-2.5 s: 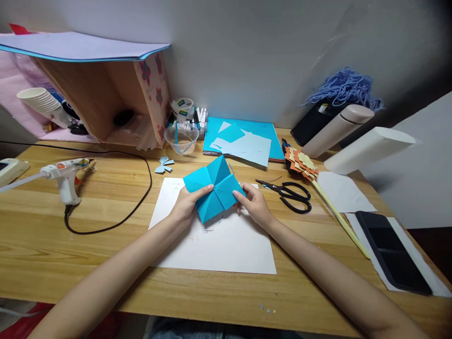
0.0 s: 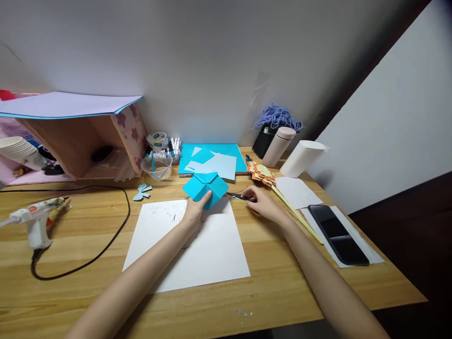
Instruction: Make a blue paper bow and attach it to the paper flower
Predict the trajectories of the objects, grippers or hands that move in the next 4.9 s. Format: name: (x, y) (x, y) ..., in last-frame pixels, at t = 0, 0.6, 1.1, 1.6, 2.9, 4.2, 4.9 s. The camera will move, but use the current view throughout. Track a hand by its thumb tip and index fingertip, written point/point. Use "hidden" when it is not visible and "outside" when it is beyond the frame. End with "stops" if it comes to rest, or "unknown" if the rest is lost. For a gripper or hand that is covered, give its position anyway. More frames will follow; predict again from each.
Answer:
folded blue paper: (206, 188) (200, 184) (199, 185) (199, 189) (199, 190) stops
black scissors: (246, 198) (244, 193) (234, 203) (236, 205) (231, 211) stops
left hand: (211, 192)/(206, 184) (203, 187)/(199, 179) (199, 186)/(197, 179) (202, 188)/(203, 189) (203, 191)/(202, 186) (199, 191)/(196, 188) (203, 193)/(200, 191)
right hand: (243, 202)/(243, 196) (243, 189)/(240, 200) (253, 191)/(226, 211) (253, 191)/(230, 215) (243, 199)/(229, 227) (237, 205)/(227, 227) (241, 200)/(232, 227)

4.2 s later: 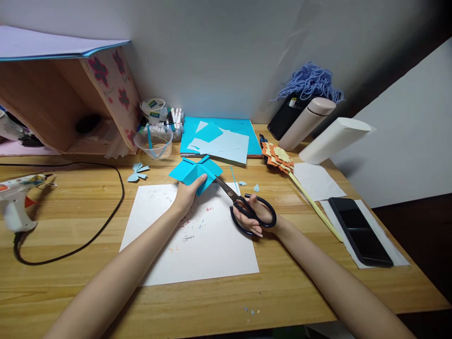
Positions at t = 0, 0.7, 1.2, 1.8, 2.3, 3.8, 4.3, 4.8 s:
folded blue paper: (197, 173) (200, 176) (200, 175) (202, 176) (203, 175) (208, 177) stops
left hand: (205, 175)/(201, 171) (209, 178)/(205, 174) (208, 178)/(205, 173) (212, 179)/(208, 175) (212, 180)/(211, 172) (215, 183)/(215, 170) stops
right hand: (252, 195)/(237, 219) (257, 189)/(243, 218) (257, 194)/(242, 218) (258, 193)/(241, 218) (261, 193)/(242, 219) stops

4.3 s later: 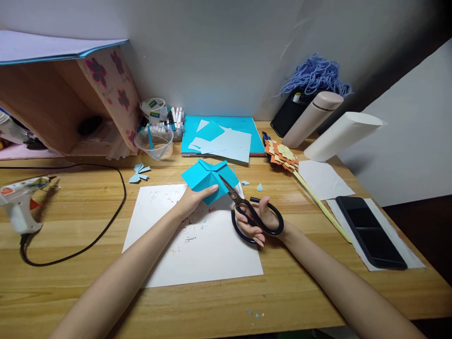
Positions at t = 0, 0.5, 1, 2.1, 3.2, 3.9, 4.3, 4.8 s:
folded blue paper: (210, 179) (210, 179) (210, 180) (211, 179) (209, 177) (218, 224) (245, 175) (238, 174)
black scissors: (246, 208) (245, 208) (244, 207) (245, 209) (245, 209) (257, 197) (284, 190) (273, 195)
left hand: (218, 185)/(218, 172) (218, 186)/(217, 172) (220, 186)/(216, 171) (221, 185)/(219, 171) (220, 186)/(219, 172) (201, 210)/(213, 211) (202, 180)/(228, 180) (222, 184)/(223, 184)
right hand: (265, 194)/(245, 221) (265, 194)/(243, 220) (261, 197)/(243, 220) (265, 192)/(242, 222) (267, 193)/(242, 222) (241, 205)/(245, 200) (256, 184)/(264, 184) (251, 189)/(253, 184)

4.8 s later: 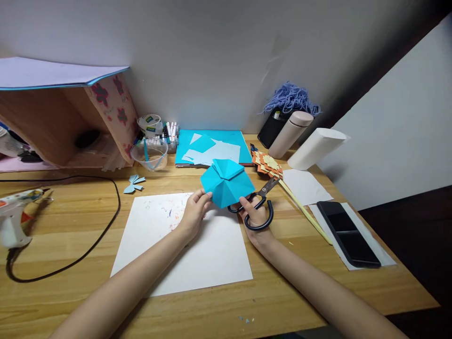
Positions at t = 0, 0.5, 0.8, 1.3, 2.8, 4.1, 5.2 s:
folded blue paper: (227, 183) (219, 186) (196, 175) (197, 176) (198, 177) (200, 180) (204, 183)
black scissors: (258, 202) (258, 199) (238, 205) (230, 221) stops
left hand: (213, 192)/(214, 193) (222, 199)/(218, 202) (202, 183)/(200, 181) (201, 183)/(200, 179) (205, 186)/(202, 178) (207, 187)/(204, 178) (209, 191)/(208, 185)
right hand: (239, 196)/(241, 192) (242, 193)/(247, 197) (244, 195)/(226, 211) (238, 203)/(221, 237) (237, 210)/(225, 231) (241, 210)/(226, 230) (244, 209)/(227, 230)

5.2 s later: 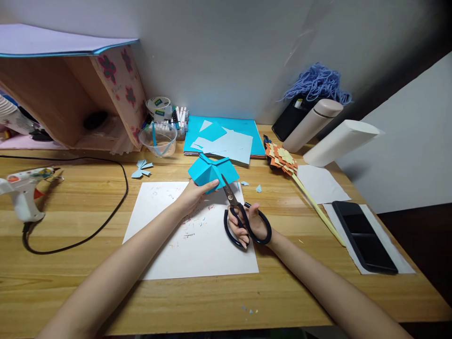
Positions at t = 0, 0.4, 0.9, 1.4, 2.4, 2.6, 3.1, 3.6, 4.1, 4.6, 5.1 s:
folded blue paper: (213, 172) (214, 172) (214, 174) (213, 174) (215, 175) (217, 176) (217, 176) (218, 176) (217, 175) (209, 177) (230, 191)
black scissors: (239, 212) (239, 212) (238, 212) (237, 213) (238, 213) (238, 212) (238, 212) (238, 213) (238, 212) (256, 197) (268, 190)
left hand: (219, 181)/(218, 175) (219, 182)/(218, 169) (220, 183)/(218, 170) (217, 178)/(217, 168) (217, 181)/(218, 168) (219, 182)/(219, 169) (219, 183)/(219, 168) (220, 184)/(220, 168) (218, 182)/(221, 170) (204, 176)/(208, 168) (215, 189)/(227, 185)
right hand: (256, 202)/(235, 222) (258, 200)/(235, 222) (255, 202)/(235, 222) (256, 204)/(233, 224) (256, 205)/(234, 224) (258, 204)/(235, 224) (258, 205)/(235, 225) (257, 207)/(234, 225) (255, 207)/(235, 225) (268, 189)/(247, 204) (248, 189)/(255, 190)

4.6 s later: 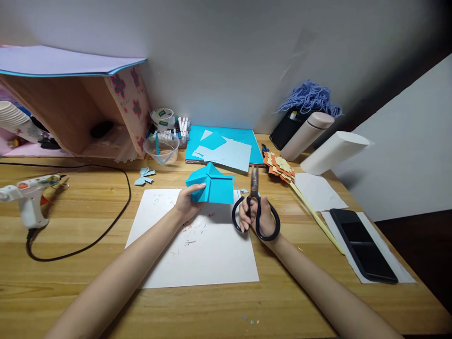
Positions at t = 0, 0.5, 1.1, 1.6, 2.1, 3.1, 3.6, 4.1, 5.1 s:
folded blue paper: (210, 185) (230, 198) (225, 181) (231, 216) (232, 190) (198, 181) (202, 183) stops
black scissors: (255, 204) (267, 197) (266, 196) (261, 198) (270, 203) (242, 204) stops
left hand: (206, 183)/(209, 176) (216, 196)/(228, 192) (219, 195)/(222, 188) (217, 208)/(224, 202) (249, 220)/(248, 198) (204, 183)/(203, 185) (209, 186)/(207, 192) (210, 186)/(205, 198) (211, 186)/(205, 197)
right hand: (266, 197)/(247, 211) (247, 197)/(255, 197) (260, 189)/(254, 196) (246, 203)/(251, 201) (246, 199)/(257, 199) (237, 216)/(249, 211) (236, 214)/(246, 208) stops

